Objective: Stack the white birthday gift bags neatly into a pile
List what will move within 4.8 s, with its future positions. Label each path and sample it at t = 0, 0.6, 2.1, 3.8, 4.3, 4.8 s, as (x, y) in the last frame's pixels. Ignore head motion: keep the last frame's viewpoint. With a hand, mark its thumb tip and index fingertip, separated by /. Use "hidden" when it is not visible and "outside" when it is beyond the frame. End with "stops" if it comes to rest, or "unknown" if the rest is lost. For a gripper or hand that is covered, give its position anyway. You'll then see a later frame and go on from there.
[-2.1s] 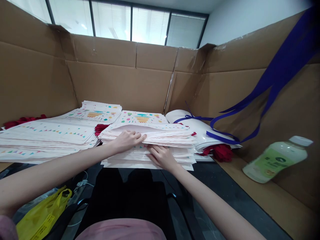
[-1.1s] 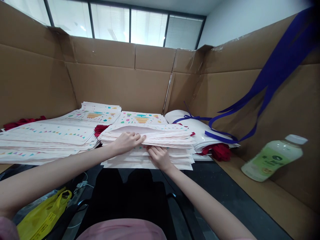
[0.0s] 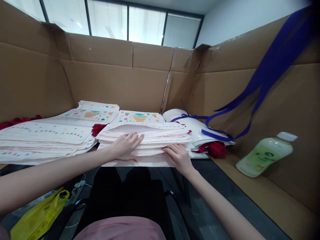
stack of white birthday gift bags: (144, 135) (144, 136) (143, 135) (143, 126) (145, 126) (147, 123)
left hand: (138, 158)/(143, 135) (136, 145)/(143, 135) (124, 133)/(129, 128) (179, 124)/(182, 125) (185, 123)/(188, 127) (185, 125)/(187, 123)
right hand: (165, 151)/(162, 151) (149, 159)/(144, 156) (173, 128)/(171, 126) unknown

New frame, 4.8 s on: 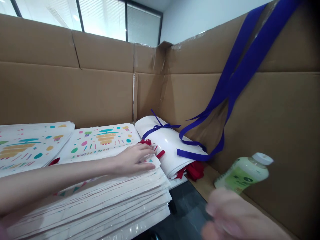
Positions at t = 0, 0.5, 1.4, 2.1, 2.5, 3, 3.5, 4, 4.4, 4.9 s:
stack of white birthday gift bags: (93, 179) (97, 177) (108, 183) (110, 176) (110, 177) (110, 177) (110, 178) (110, 177) (107, 179) (108, 177)
left hand: (154, 167)/(157, 155) (146, 165)/(146, 169) (142, 164)/(139, 169) (133, 156)/(134, 144) (144, 169)/(143, 163) (133, 156)/(132, 145) (135, 159)/(136, 156) (140, 165)/(142, 161) (132, 158)/(133, 152) (131, 159)/(133, 151)
right hand: (207, 229)/(203, 214) (161, 154)/(165, 156) (147, 153)/(149, 158) (154, 170)/(148, 160) (146, 160)/(145, 162) (151, 173)/(145, 166) (150, 163)/(152, 158) (146, 156)/(147, 155) (149, 169)/(144, 161) (151, 164)/(148, 157)

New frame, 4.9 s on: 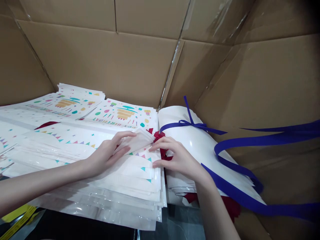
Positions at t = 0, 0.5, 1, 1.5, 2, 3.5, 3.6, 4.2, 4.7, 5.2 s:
left hand: (127, 145)/(133, 138) (128, 147)/(134, 144) (133, 157)/(137, 156) (125, 153)/(134, 157) (126, 150)/(138, 142) (126, 173)/(139, 159) (126, 174)/(142, 156) (128, 178)/(137, 159) (123, 159)/(136, 157) (124, 162)/(142, 156)
right hand: (149, 164)/(149, 153) (152, 156)/(155, 150) (158, 143)/(157, 146) (141, 176)/(139, 162) (146, 169)/(148, 162) (141, 167)/(143, 162) (146, 158)/(150, 159) (143, 176)/(143, 167) (151, 176)/(149, 165) (142, 190)/(141, 171)

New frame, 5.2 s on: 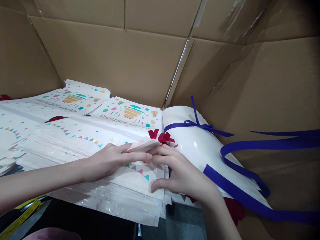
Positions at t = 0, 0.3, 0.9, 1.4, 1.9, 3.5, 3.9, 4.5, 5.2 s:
left hand: (131, 158)/(150, 153) (136, 179)/(147, 157) (131, 165)/(145, 157) (126, 157)/(144, 157) (133, 170)/(145, 158) (129, 160)/(145, 158) (131, 162)/(146, 158) (135, 183)/(143, 165) (131, 166)/(146, 159)
right hand: (148, 186)/(148, 168) (144, 170)/(143, 164) (158, 171)/(157, 176) (159, 197)/(159, 182) (156, 165)/(160, 172) (150, 192)/(154, 175) (153, 165)/(154, 166) (148, 178)/(145, 169) (159, 154)/(159, 160)

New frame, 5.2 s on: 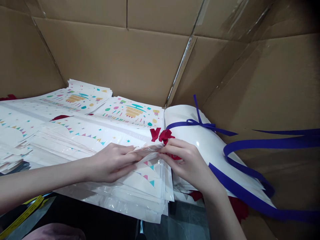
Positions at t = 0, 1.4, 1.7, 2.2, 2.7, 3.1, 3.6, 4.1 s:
left hand: (135, 163)/(149, 157) (132, 161)/(149, 160) (138, 188)/(153, 160) (126, 159)/(152, 167) (135, 178)/(149, 161) (129, 161)/(149, 164) (134, 181)/(148, 161) (129, 161)/(148, 165)
right hand: (162, 152)/(161, 158) (153, 184)/(158, 172) (149, 170)/(160, 168) (157, 186)/(157, 167) (153, 167)/(163, 166) (161, 185)/(161, 167) (154, 167)/(163, 168) (160, 176)/(171, 186)

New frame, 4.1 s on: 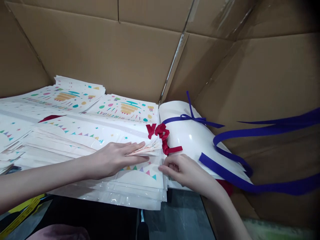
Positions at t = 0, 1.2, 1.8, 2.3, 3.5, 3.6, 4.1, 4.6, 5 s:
stack of white birthday gift bags: (93, 149) (99, 145) (97, 148) (94, 149) (91, 146) (91, 146) stops
left hand: (128, 157)/(147, 160) (132, 161)/(150, 155) (131, 159)/(151, 155) (135, 175)/(150, 159) (130, 161)/(148, 155) (128, 159)/(150, 157) (129, 160)/(148, 154) (125, 158)/(145, 162) (131, 170)/(146, 161)
right hand: (158, 168)/(169, 177) (170, 170)/(172, 181) (168, 171)/(168, 179) (164, 166)/(164, 175) (162, 173)/(168, 187) (159, 175)/(166, 189) (167, 168)/(166, 180) (158, 184)/(166, 197) (164, 171)/(161, 183)

